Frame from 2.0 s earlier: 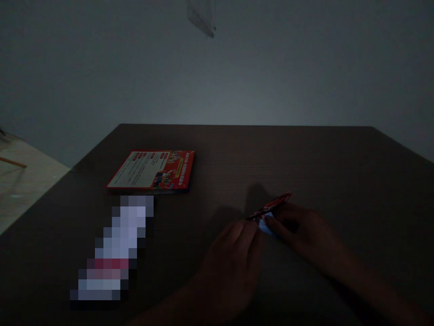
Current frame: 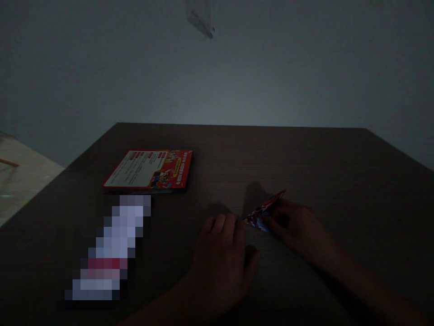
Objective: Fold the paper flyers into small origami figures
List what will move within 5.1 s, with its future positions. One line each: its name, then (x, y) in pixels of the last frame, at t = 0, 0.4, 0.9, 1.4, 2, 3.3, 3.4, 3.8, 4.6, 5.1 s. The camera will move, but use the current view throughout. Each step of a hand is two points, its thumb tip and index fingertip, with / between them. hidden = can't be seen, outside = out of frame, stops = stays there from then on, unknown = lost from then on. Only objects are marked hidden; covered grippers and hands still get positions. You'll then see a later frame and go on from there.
left hand: (254, 251)/(247, 231) (254, 251)/(247, 230) (249, 245)/(244, 229) (251, 247)/(251, 226) (250, 246)/(248, 227) (256, 252)/(255, 227) (256, 252)/(255, 227) (256, 251)/(252, 225) (256, 251)/(252, 226) (256, 251)/(254, 228)

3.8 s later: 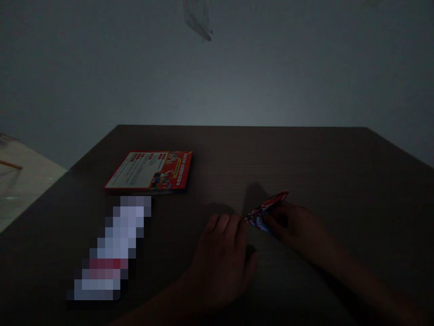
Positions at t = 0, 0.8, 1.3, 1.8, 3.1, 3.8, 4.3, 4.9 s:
left hand: (255, 251)/(252, 225) (256, 250)/(252, 226) (255, 251)/(254, 228) (259, 253)/(257, 229) (260, 255)/(265, 235) (259, 255)/(260, 229) stops
right hand: (266, 217)/(268, 225) (267, 216)/(269, 226) (266, 216)/(269, 225) (266, 216)/(269, 225) (262, 219)/(273, 229) (266, 226)/(279, 230) (269, 228)/(278, 229) (282, 234)/(289, 237)

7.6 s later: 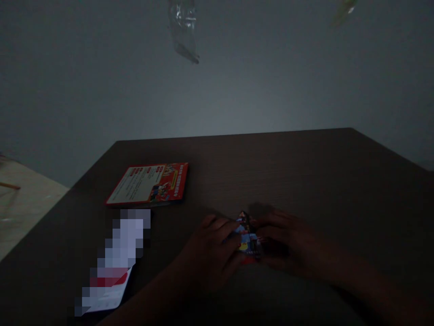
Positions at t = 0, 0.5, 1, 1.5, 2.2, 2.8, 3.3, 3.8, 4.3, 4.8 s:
left hand: (244, 255)/(247, 244) (246, 265)/(244, 246) (248, 251)/(250, 243) (249, 247)/(250, 247) (248, 245)/(249, 241) (245, 241)/(237, 240) (240, 242)/(228, 242) (231, 243)/(221, 244) (222, 244)/(217, 250) (218, 246)/(214, 250)
right hand: (265, 261)/(255, 244) (262, 253)/(255, 247) (259, 252)/(253, 244) (257, 248)/(254, 248) (256, 245)/(252, 241) (255, 240)/(257, 239) (255, 238)/(258, 237) (257, 238)/(260, 236) (265, 237)/(270, 236) (279, 234)/(279, 234)

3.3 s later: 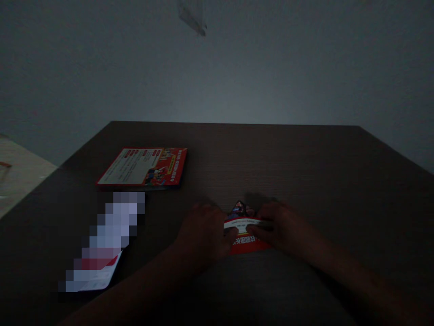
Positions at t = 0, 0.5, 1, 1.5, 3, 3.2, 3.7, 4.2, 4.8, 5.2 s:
folded colorful paper flyer: (244, 229) (242, 230) (245, 230) (245, 231) (251, 232) (254, 230) (233, 207) (239, 228) (241, 226) (244, 221)
left hand: (236, 230)/(224, 229) (227, 230)/(216, 232) (217, 231)/(212, 237) (213, 233)/(208, 237) (234, 237)/(242, 225) (236, 232)/(241, 227) (228, 219)/(230, 219) (244, 228)/(241, 232) (239, 220)/(240, 230) (239, 227)/(238, 216)
right hand: (252, 227)/(255, 226) (254, 228)/(257, 226) (263, 227)/(268, 227) (277, 225)/(276, 224) (269, 221)/(266, 213) (272, 218)/(268, 211) (262, 226)/(260, 215) (257, 222)/(256, 209) (256, 222)/(258, 197) (255, 221)/(260, 191)

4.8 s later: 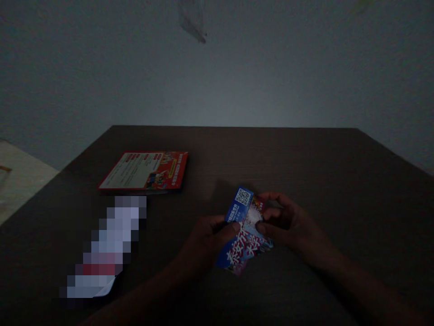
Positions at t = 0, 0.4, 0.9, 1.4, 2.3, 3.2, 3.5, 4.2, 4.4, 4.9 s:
folded colorful paper flyer: (243, 230) (247, 225) (248, 223) (250, 218) (245, 217) (245, 216) (245, 216) (244, 211) (243, 209) (240, 206)
left hand: (241, 224)/(243, 234) (242, 231)/(240, 220) (232, 225)/(226, 203) (249, 259)/(257, 238) (254, 265)/(256, 241) (241, 243)/(242, 238) (239, 234)/(238, 224) (221, 225)/(228, 207) (221, 223)/(229, 212) (229, 220)/(232, 221)
right hand: (259, 227)/(260, 201) (258, 226)/(262, 195) (255, 223)/(263, 190) (257, 220)/(266, 189) (258, 239)/(241, 225) (253, 236)/(239, 223) (253, 234)/(239, 223) (255, 239)/(244, 215) (256, 234)/(243, 214) (257, 235)/(233, 220)

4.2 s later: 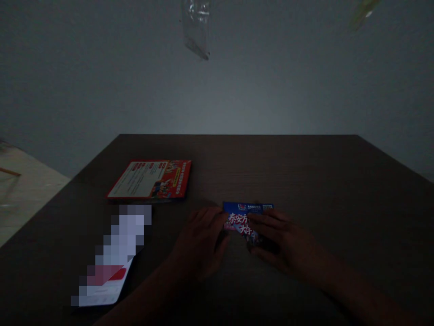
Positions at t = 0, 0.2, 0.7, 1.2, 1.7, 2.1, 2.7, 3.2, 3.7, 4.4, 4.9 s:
folded colorful paper flyer: (246, 222) (245, 220) (242, 217) (236, 221) (238, 223) (240, 224) (242, 226) (243, 225) (247, 222) stops
left hand: (224, 236)/(230, 218) (224, 234)/(231, 222) (232, 231)/(234, 232) (228, 234)/(233, 233) (224, 237)/(231, 230) (226, 234)/(226, 233) (227, 230)/(226, 229) (227, 233)/(229, 232) (232, 250)/(239, 234) (231, 258)/(241, 234) (233, 253)/(237, 234)
right hand: (257, 250)/(246, 226) (258, 246)/(245, 225) (259, 247)/(235, 231) (252, 251)/(229, 240) (251, 253)/(231, 245) (251, 257)/(233, 248) (243, 251)/(232, 235) (238, 252)/(232, 233) (242, 247)/(236, 229) (244, 246)/(235, 229) (246, 246)/(236, 228)

